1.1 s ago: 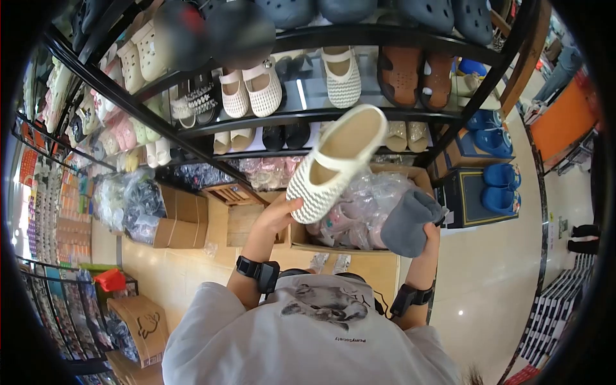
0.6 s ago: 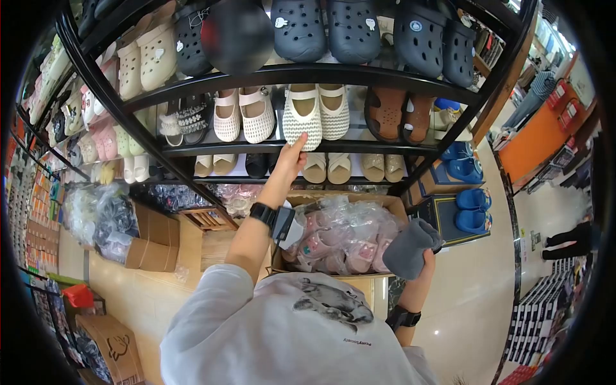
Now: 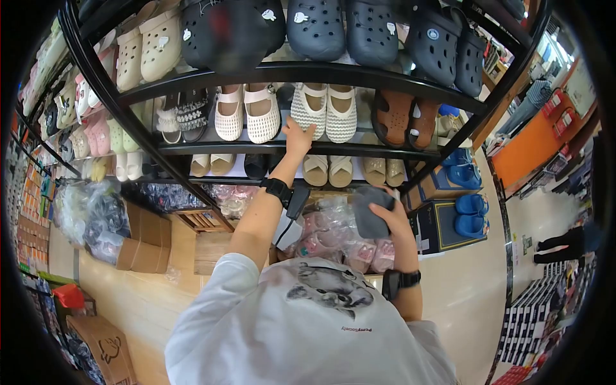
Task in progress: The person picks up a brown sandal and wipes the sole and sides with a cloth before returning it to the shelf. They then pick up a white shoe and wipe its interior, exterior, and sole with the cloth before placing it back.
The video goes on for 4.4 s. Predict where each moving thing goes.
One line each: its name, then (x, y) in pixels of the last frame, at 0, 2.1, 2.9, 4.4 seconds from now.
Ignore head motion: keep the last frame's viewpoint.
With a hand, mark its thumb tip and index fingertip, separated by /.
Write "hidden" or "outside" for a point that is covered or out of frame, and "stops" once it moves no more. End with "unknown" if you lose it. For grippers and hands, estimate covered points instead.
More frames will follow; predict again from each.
gray cleaning cloth: (372, 212) (468, 221) (384, 214) (353, 213)
white woven-pattern strap shoe: (341, 113) (327, 190) (326, 212) (314, 172)
left hand: (314, 127)/(286, 117) (287, 221)/(307, 194) (291, 255)/(300, 211) (282, 224)/(291, 207)
right hand: (371, 209)/(375, 188) (487, 258)/(488, 195) (359, 222)/(429, 206) (355, 228)/(376, 196)

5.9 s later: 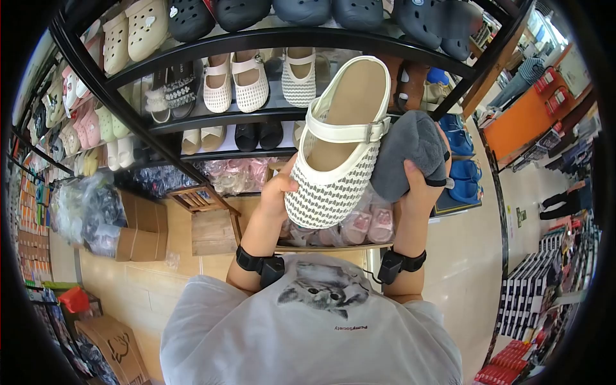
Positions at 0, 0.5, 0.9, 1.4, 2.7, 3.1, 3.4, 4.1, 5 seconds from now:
gray cleaning cloth: (409, 152) (395, 185) (390, 194) (367, 198) (386, 206) (377, 215) (375, 208) (372, 207) (370, 205)
white woven-pattern strap shoe: (339, 146) (330, 145) (304, 168) (305, 180) (285, 176) (277, 185) (282, 183) (287, 187) (297, 186)
left hand: (291, 186)/(318, 148) (289, 189)/(317, 156) (274, 199)/(297, 171) (277, 212)/(291, 180) (257, 206)/(272, 176) (255, 207)/(268, 184) (261, 202)/(266, 181) (264, 208)/(269, 185) (276, 209)/(280, 183)
right hand: (404, 160)/(433, 128) (394, 198)/(417, 157) (395, 194)/(409, 174) (367, 202)/(381, 175) (398, 205)/(397, 186) (389, 213)/(384, 204) (385, 205)/(383, 196) (382, 203)/(380, 194) (380, 200)/(376, 190)

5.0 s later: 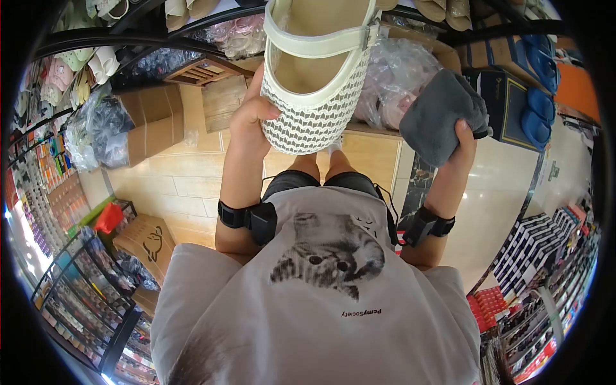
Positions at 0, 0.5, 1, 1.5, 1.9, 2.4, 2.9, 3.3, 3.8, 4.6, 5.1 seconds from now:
gray cleaning cloth: (441, 116) (441, 117) (442, 118) (427, 140) hidden hidden (589, 209) (487, 215) (337, 251) (254, 197) (235, 194)
white woven-pattern strap shoe: (316, 64) (321, 65) (324, 62) outside (391, 11) (442, 70) (466, 84) (398, 79) (255, 3) (191, 63) (193, 63)
left hand: (270, 113)/(285, 56) (274, 112)/(292, 59) (275, 109)/(296, 58) (265, 107)/outside (294, 119)/outside (342, 161)/(378, 47) (364, 170)/(417, 63) (305, 137)/(355, 37) (303, 66)/(349, 44) (171, 104)/(198, 63) (138, 131)/(174, 91)
right hand: (462, 120)/(454, 92) (455, 123)/(450, 96) (455, 125)/(452, 95) (394, 201)/(502, 91) unknown

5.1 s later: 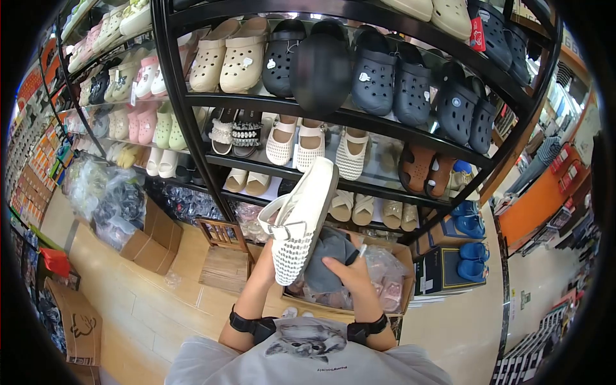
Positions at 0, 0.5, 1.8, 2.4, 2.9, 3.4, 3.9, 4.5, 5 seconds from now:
gray cleaning cloth: (328, 258) (341, 257) (359, 251) (416, 283) (427, 305) (416, 297) (405, 293) (404, 290) (396, 286)
white woven-pattern strap shoe: (302, 221) (318, 220) (346, 198) (390, 180) (385, 162) (384, 158) stops
white perforated buckle shoe: (309, 145) (309, 145) (309, 145) (309, 145) (309, 145) (309, 145) (309, 145) (311, 145) (319, 167)
left hand: (282, 230)/(297, 226) (297, 227)/(315, 225) (318, 213)/(333, 213) (378, 194)/(369, 189) (377, 175)/(370, 165) (383, 186)/(380, 169) (373, 206)/(379, 186) (317, 169)/(293, 151) (307, 184)/(307, 179)
right hand: (330, 258)/(343, 229) (336, 261)/(353, 235) (356, 252)/(368, 231) (421, 281)/(429, 271) (435, 304)/(441, 298) (424, 297)/(428, 289) (413, 290)/(417, 284) (413, 287)/(415, 281) (402, 284)/(406, 274)

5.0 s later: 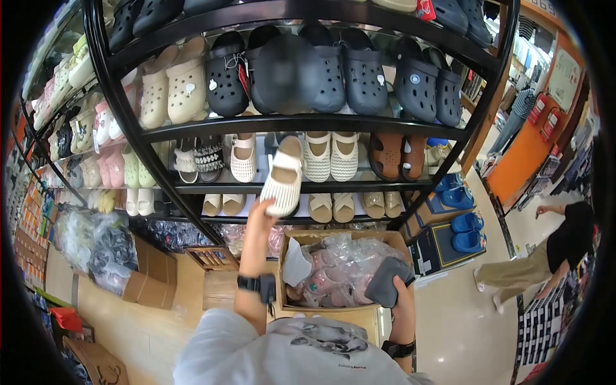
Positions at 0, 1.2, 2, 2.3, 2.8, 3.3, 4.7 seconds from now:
gray cleaning cloth: (388, 281) (379, 238) (389, 244) (372, 251) (385, 220) (374, 224) (337, 252)
white perforated buckle shoe: (283, 178) (327, 237) (344, 240) (333, 237) (327, 243) (316, 246) (304, 278)
left hand: (273, 199)/(273, 193) (302, 276)/(309, 240) (320, 273)/(325, 238) (324, 260)/(320, 231) (315, 267)/(313, 235) (301, 269)/(299, 236) (304, 284)/(305, 254)
right hand: (393, 278)/(397, 267) (389, 241)/(389, 223) (397, 247)/(402, 230) (375, 255)/(384, 232) (387, 222)/(405, 201) (372, 230)/(383, 208) (336, 259)/(340, 226)

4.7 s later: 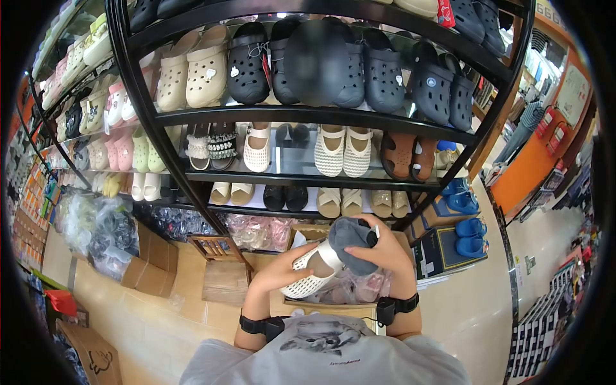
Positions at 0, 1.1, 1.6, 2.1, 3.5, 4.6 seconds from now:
gray cleaning cloth: (351, 243) (344, 243) (350, 257) (361, 267) (357, 263) (331, 253)
white perforated buckle shoe: (316, 269) (298, 263) (311, 266) (322, 268) (324, 264) (301, 258)
left hand: (316, 274)/(319, 244) (290, 277)/(292, 249) (300, 280)/(305, 251) (310, 279)/(320, 253) (311, 277)/(317, 252) (293, 269)/(292, 254)
right hand: (351, 250)/(356, 217) (342, 251)/(342, 224) (349, 262)/(351, 235) (359, 271)/(360, 244) (354, 267)/(358, 242) (329, 260)/(335, 239)

